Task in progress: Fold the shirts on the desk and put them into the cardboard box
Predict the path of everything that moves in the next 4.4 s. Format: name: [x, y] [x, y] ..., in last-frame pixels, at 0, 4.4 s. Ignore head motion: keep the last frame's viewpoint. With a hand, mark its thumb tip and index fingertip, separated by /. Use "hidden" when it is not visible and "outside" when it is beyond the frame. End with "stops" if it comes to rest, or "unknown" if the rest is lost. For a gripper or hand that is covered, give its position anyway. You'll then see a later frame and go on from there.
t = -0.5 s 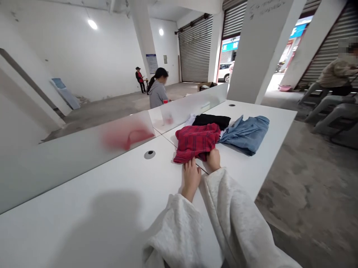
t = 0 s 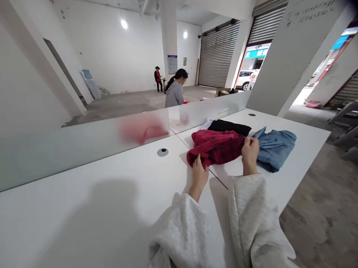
red plaid shirt: [217, 147] [116, 241]
left hand: [205, 166]/[200, 153] outside
right hand: [249, 135]/[245, 138] [211, 191]/[209, 189]

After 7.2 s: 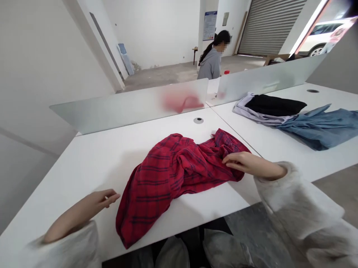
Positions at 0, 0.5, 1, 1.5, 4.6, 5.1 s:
red plaid shirt: [176, 170] [172, 171] [187, 175] [199, 171] [187, 220] [169, 195]
left hand: [122, 199]/[119, 205] [92, 185]/[94, 176] [208, 219]/[214, 198] [202, 173]/[205, 163] unknown
right hand: [228, 165]/[223, 167] [227, 147]/[224, 143] [205, 194]/[198, 184] [221, 169]/[215, 154] unknown

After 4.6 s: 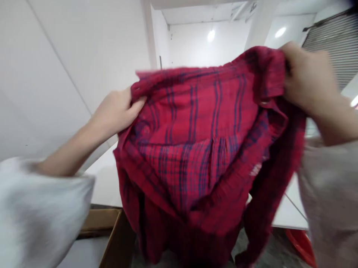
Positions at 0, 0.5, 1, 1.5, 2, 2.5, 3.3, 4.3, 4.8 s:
red plaid shirt: [204, 171] [183, 186] [189, 184] [192, 175] [193, 176] [193, 177] [195, 176] [190, 175] [192, 171]
right hand: [261, 67]/[267, 65] [207, 173]/[206, 164] [208, 161]/[206, 154] [212, 153]/[209, 150] [215, 153]/[210, 151] [241, 181]/[237, 177] [323, 188]/[335, 180] [195, 173]/[188, 173] [195, 173]/[188, 173]

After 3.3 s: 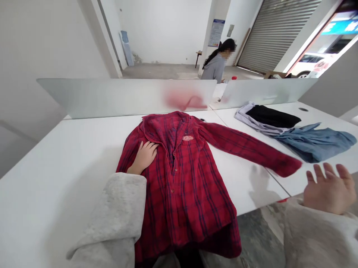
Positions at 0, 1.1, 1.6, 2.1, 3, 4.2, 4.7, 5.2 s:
red plaid shirt: [179, 175] [173, 179] [176, 176] [176, 178] [175, 177] [170, 171] stops
left hand: [156, 150]/[160, 145] [105, 252]/[101, 245] outside [78, 239]/[76, 231] unknown
right hand: [318, 169]/[325, 157] [180, 176]/[171, 178] [179, 176]/[170, 177] [179, 176]/[170, 177] [180, 176]/[171, 178] [183, 175]/[173, 179] [183, 175]/[173, 179] [179, 176]/[171, 179]

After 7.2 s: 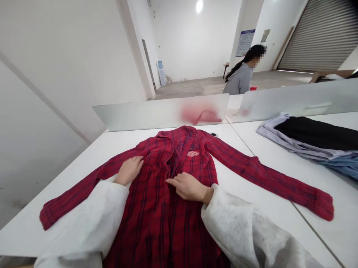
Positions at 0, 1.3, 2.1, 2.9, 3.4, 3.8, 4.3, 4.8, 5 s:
red plaid shirt: [168, 186] [170, 187] [176, 192] [171, 198] [181, 204] [181, 204] [181, 192] [181, 192] [180, 186]
left hand: [142, 162]/[142, 157] [142, 246]/[144, 216] [115, 232]/[113, 220] [115, 242]/[119, 222] outside [140, 191]/[145, 182] [158, 160]/[157, 156] [188, 188]/[192, 176] [186, 185]/[190, 181]
right hand: [176, 186]/[167, 180] [212, 160]/[208, 152] outside/[279, 261] outside/[216, 233] outside/[255, 263] outside/[280, 239] [232, 232]/[226, 212] [203, 173]/[193, 163] [192, 158]/[184, 154]

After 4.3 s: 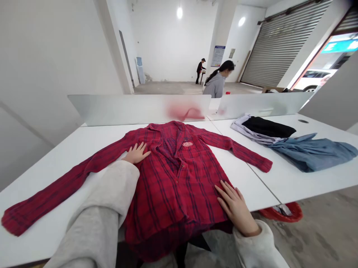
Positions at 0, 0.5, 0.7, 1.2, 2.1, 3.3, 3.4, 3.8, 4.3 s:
red plaid shirt: [176, 179] [177, 177] [175, 174] [176, 171] [170, 164] [168, 164] [167, 164] [168, 165] [172, 166]
left hand: [152, 152]/[150, 150] [183, 173]/[185, 164] [182, 171]/[184, 168] [182, 168]/[182, 167] [185, 181]/[180, 180] [183, 180]/[182, 183] [183, 181]/[182, 184] [185, 184]/[183, 181] [182, 177]/[187, 175]
right hand: [220, 201]/[215, 188] [196, 159]/[187, 152] [184, 149]/[176, 147] [179, 140]/[176, 139] [168, 134]/[168, 125] [166, 133]/[165, 132] [167, 132]/[166, 132] [166, 135]/[166, 134] [167, 148]/[164, 142]

